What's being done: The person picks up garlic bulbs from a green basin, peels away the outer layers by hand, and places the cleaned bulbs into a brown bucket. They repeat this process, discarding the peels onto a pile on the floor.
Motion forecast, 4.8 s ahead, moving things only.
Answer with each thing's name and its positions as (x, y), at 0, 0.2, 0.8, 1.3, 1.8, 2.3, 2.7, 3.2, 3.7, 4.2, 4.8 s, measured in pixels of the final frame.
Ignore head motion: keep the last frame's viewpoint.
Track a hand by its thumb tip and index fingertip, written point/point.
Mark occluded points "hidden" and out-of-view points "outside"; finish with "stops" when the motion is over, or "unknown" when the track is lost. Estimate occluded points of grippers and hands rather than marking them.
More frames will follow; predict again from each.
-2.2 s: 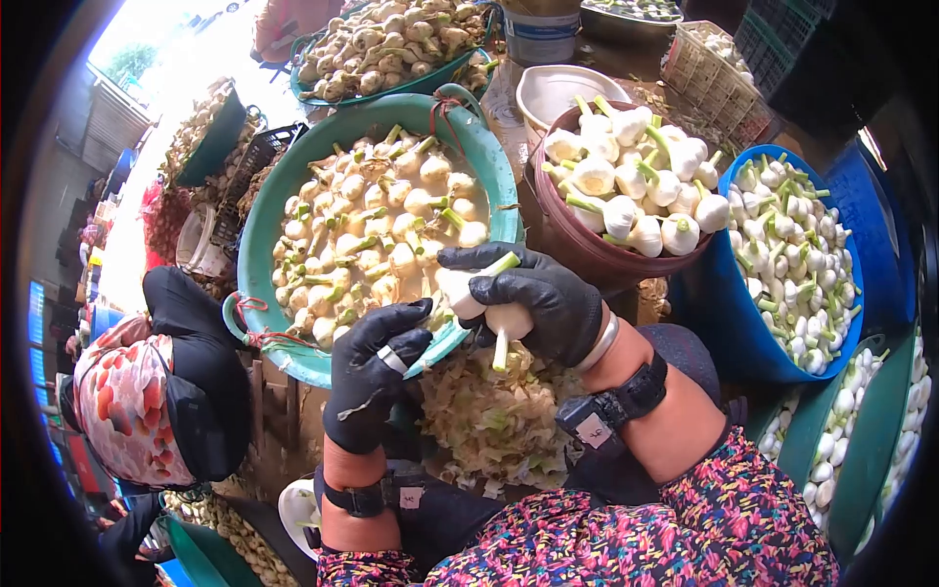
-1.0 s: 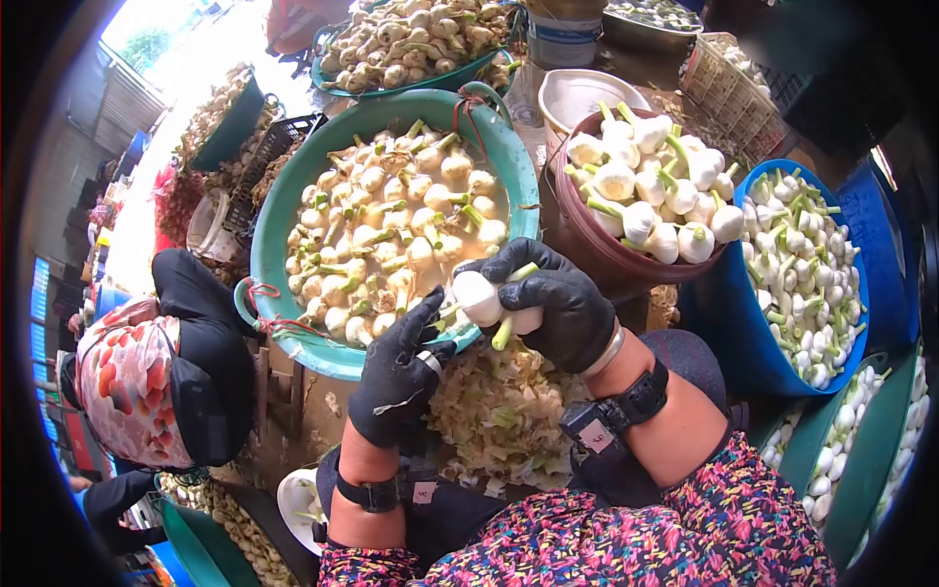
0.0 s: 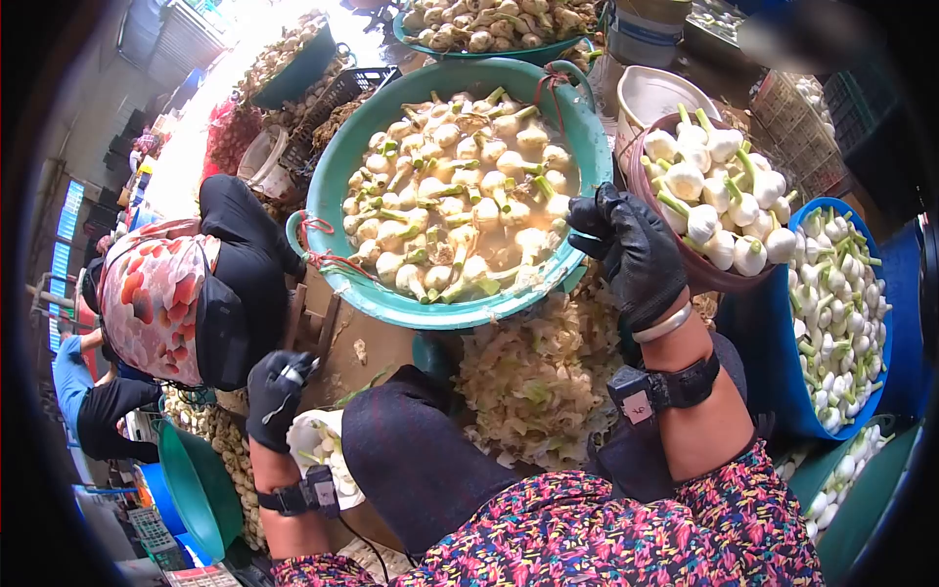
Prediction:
garlic bulb with short green stem: hidden hidden hidden hidden hidden hidden hidden hidden (523, 240) (532, 247) (536, 265)
left hand: (311, 369)/(310, 365) (439, 273)/(436, 245) (444, 233)/(442, 233) (576, 353)/(577, 329) (505, 243)/(498, 214) (451, 260)/(456, 251) (518, 385)/(534, 358) (481, 271)/(482, 251) (476, 246)/(486, 233) (477, 262)/(487, 245) (490, 277)/(495, 256)
right hand: (609, 200)/(589, 193) (596, 204)/(583, 190) (619, 196)/(608, 192) (628, 199)/(618, 196) (620, 205)/(611, 193) (612, 213)/(601, 207) (610, 211)/(598, 209) (599, 216)/(592, 215) (513, 275)/(513, 213) (524, 267)/(522, 221) (554, 231)/(514, 256)

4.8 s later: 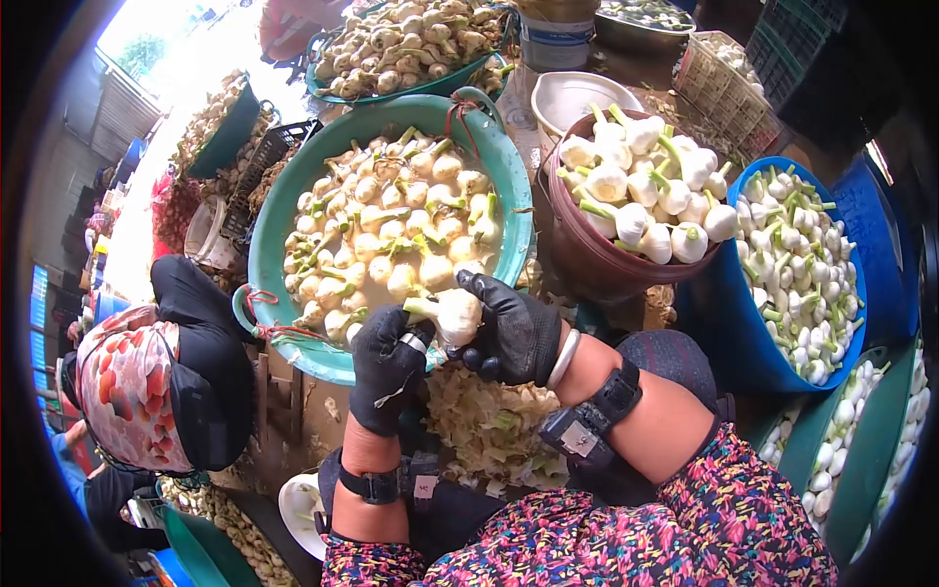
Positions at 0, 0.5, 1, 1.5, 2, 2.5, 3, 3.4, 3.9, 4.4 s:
garlic bulb with short green stem: (456, 314) (460, 321) (466, 291) (475, 319) (449, 317) (489, 293) (568, 228) (615, 189) stops
garlic bulb with thick green stem: hidden hidden hidden hidden hidden hidden hidden (411, 323) (469, 288) (455, 297)
left hand: (420, 329)/(421, 307) (426, 331)/(427, 310) (431, 323)/(422, 286) (428, 334)/(419, 298) (408, 323)/(417, 310) (420, 320)/(428, 282) (358, 324)/(353, 299) (396, 326)/(395, 315) (402, 341)/(406, 328) (413, 308)/(420, 290)
right hand: (469, 275)/(437, 307) (465, 308)/(435, 326) (458, 302)/(455, 268) (477, 295)/(465, 313) (484, 297)/(469, 260) (475, 320)/(464, 262) (576, 194)/(600, 156) (464, 320)/(462, 279) (461, 321)/(451, 270) (449, 332)/(433, 270)

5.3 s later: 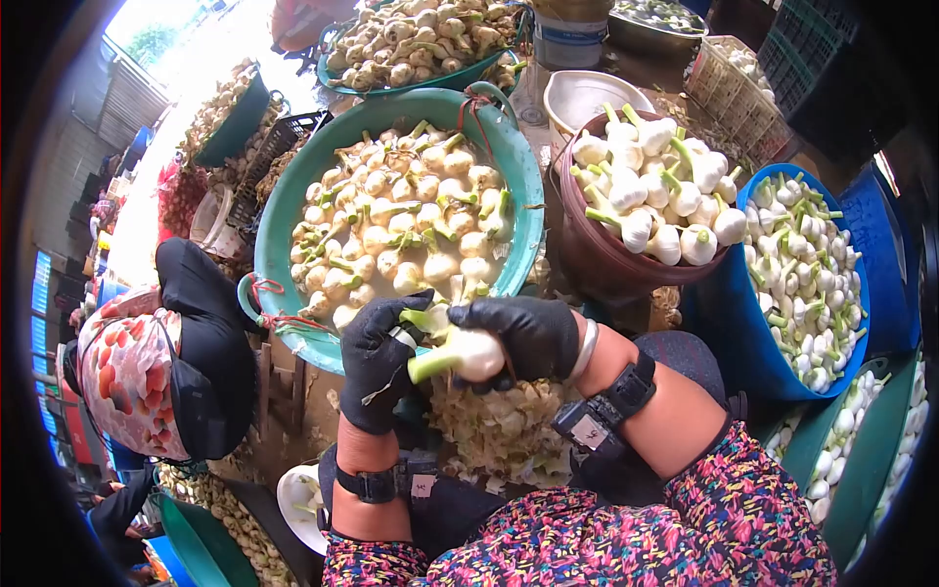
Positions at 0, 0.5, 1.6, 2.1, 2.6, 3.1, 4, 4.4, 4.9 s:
garlic bulb with thick green stem: (474, 354) (470, 315) (463, 317) (462, 297) (482, 293) (477, 291) (478, 330) (393, 294) (469, 314)
left hand: (415, 330)/(423, 304) (434, 338)/(429, 285) (435, 330)/(432, 299) (417, 324)/(415, 284) (438, 306)/(444, 280) (427, 306)/(434, 277) (438, 328)/(443, 298) (348, 298)/(370, 280) (442, 329)/(439, 296)
right hand: (455, 313)/(442, 344) (468, 300)/(449, 283) (484, 327)/(496, 314) (478, 321)/(471, 271) (480, 314)/(464, 263) (472, 300)/(459, 263) (479, 286)/(471, 293) (510, 393)/(507, 371) (489, 327)/(477, 290)

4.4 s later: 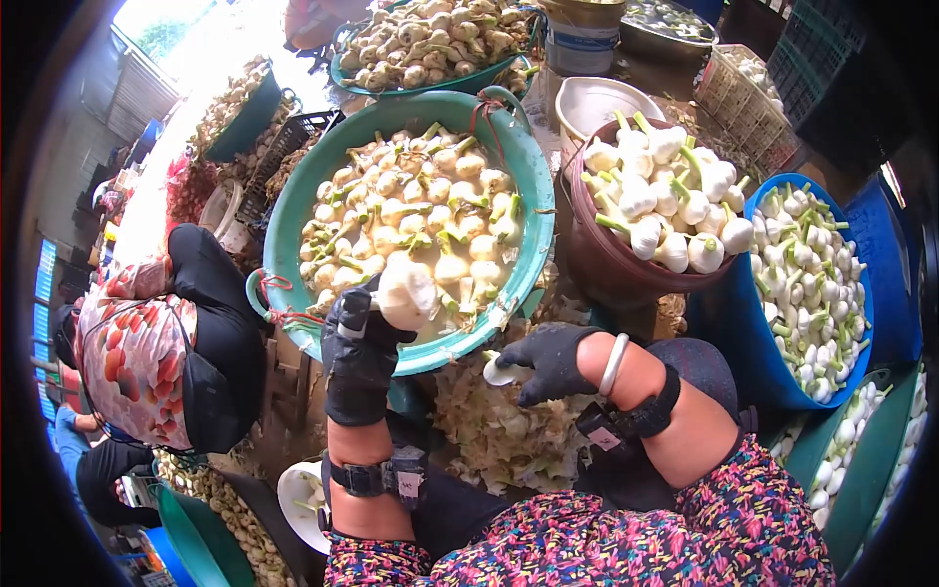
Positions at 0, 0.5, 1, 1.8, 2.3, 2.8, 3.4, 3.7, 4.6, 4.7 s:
garlic bulb with thick green stem: (405, 293) (480, 316) (462, 310) (439, 285) (639, 159) (629, 187) hidden hidden hidden hidden
garlic bulb with long green stem: hidden hidden hidden hidden hidden hidden (470, 294) (474, 292) (484, 302) (493, 307)
left hand: (360, 297)/(383, 280) (453, 329)/(451, 297) (426, 319)/(427, 293) (395, 292)/(419, 274) (444, 297)/(440, 263) (421, 297)/(426, 271) (427, 302)/(434, 272) (427, 293)/(432, 275) (447, 306)/(453, 293) (449, 316)/(452, 301)
right hand: (516, 395)/(515, 373) (500, 329)/(488, 292) (496, 347)/(504, 333) (549, 338)/(526, 350) (621, 175)/(638, 134) (603, 194)/(612, 166) (457, 327)/(459, 262) (461, 330)/(459, 264) (485, 295)/(475, 269) (498, 284)/(478, 283)

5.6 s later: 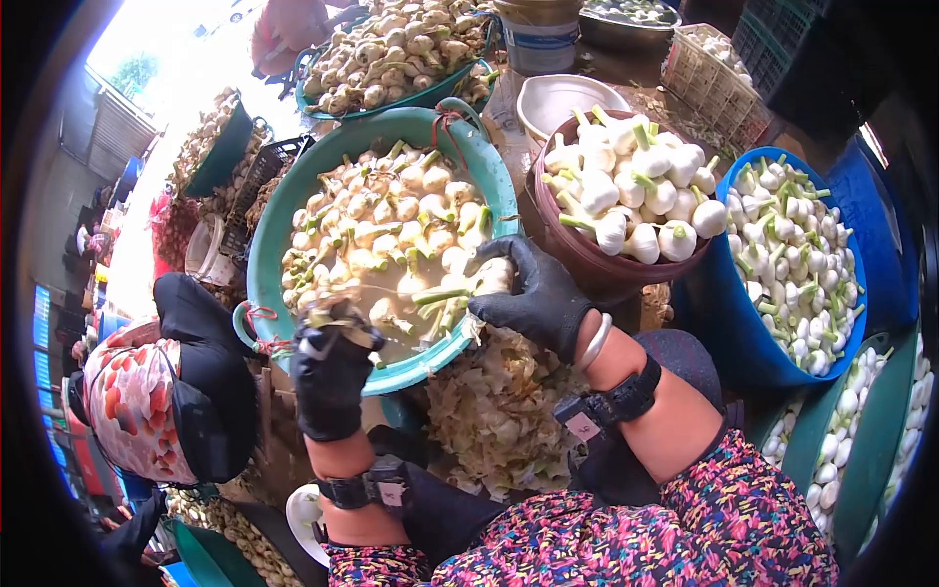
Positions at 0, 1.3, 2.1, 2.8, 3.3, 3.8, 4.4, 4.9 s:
garlic bulb with long green stem: (490, 279) (390, 317) (428, 333) (461, 312) (437, 319) (458, 304) (655, 208) (655, 201)
small paring knife: hidden hidden hidden (439, 350) (423, 360) (442, 359) hidden hidden
left hand: (348, 334)/(348, 312) (344, 317)/(346, 298) (418, 328)/(406, 310) (411, 333)/(413, 291) (399, 325)/(401, 302) (419, 328)/(419, 301) (450, 353)/(460, 344) (437, 323)/(424, 312)
right hand: (474, 300)/(478, 258) (471, 431)/(468, 415) (457, 349)/(461, 340) (467, 317)/(448, 284) (468, 332)/(460, 320) (461, 318)/(448, 268) (644, 218)/(638, 177) (527, 223)/(508, 203)

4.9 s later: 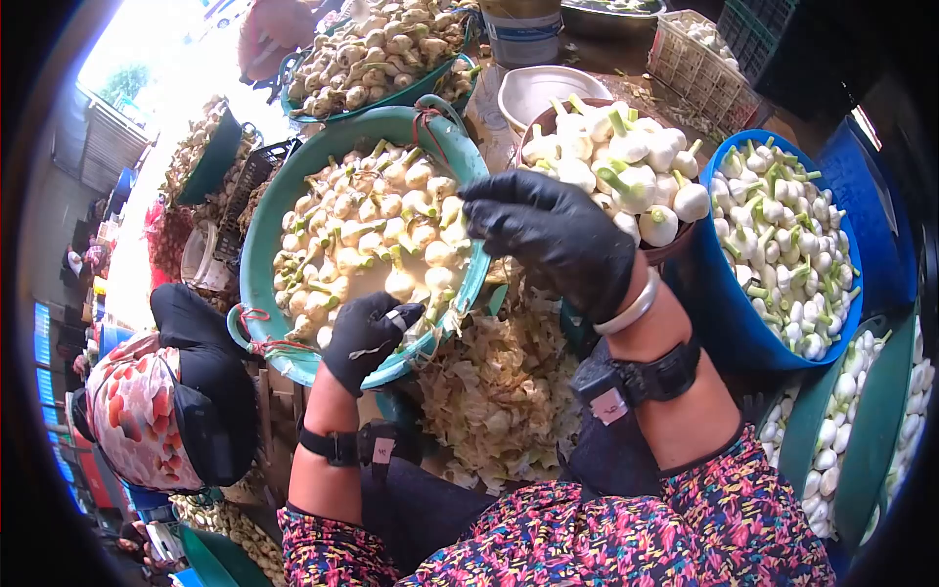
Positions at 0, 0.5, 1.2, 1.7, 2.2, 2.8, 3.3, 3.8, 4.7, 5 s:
garlic bulb with slim green stem: hidden (441, 281) (432, 294) (425, 297) (434, 325) (407, 332) (432, 316) (494, 277) (583, 220) (583, 220)
left hand: (417, 316)/(405, 306) (423, 316)/(425, 302) (393, 323)/(400, 305) (392, 319)/(399, 293) (404, 325)/(403, 306) (375, 329)/(381, 306) (394, 317)/(390, 292) (388, 318)/(389, 288) (411, 335)/(401, 338) (367, 335)/(378, 326)
right hand: (487, 214)/(471, 196) (444, 309)/(424, 249) (434, 321)/(421, 272) (423, 309)/(416, 265) (441, 283)/(419, 305) (427, 321)/(426, 313) (419, 340)/(410, 293) (574, 175)/(587, 123) (420, 307)/(424, 293) (422, 324)/(415, 287)

